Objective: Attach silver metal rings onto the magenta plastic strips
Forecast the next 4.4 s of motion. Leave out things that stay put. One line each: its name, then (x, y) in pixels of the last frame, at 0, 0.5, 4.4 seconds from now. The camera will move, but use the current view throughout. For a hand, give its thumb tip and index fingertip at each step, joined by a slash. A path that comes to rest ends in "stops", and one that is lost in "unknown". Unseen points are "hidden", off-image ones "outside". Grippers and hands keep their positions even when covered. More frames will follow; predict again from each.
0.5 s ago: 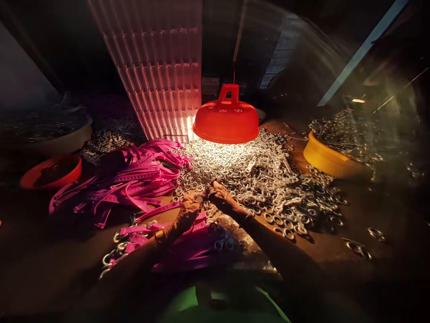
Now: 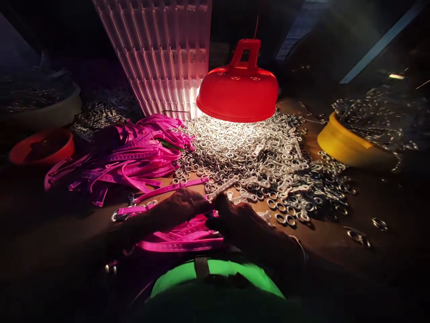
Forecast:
magenta plastic strip: (207, 215) (212, 240) hidden
left hand: (215, 203)/(204, 214) (222, 252)/(219, 268) (192, 175)/(191, 176)
right hand: (213, 223)/(211, 208) (213, 257)/(211, 251) (219, 141)/(217, 143)

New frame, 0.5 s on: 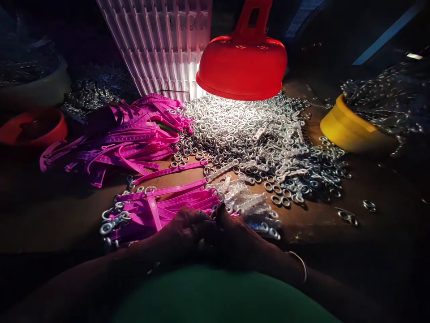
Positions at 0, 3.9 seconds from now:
left hand: (219, 225)/(216, 239) (190, 156)/(189, 159)
right hand: (210, 230)/(208, 226) (219, 123)/(217, 125)

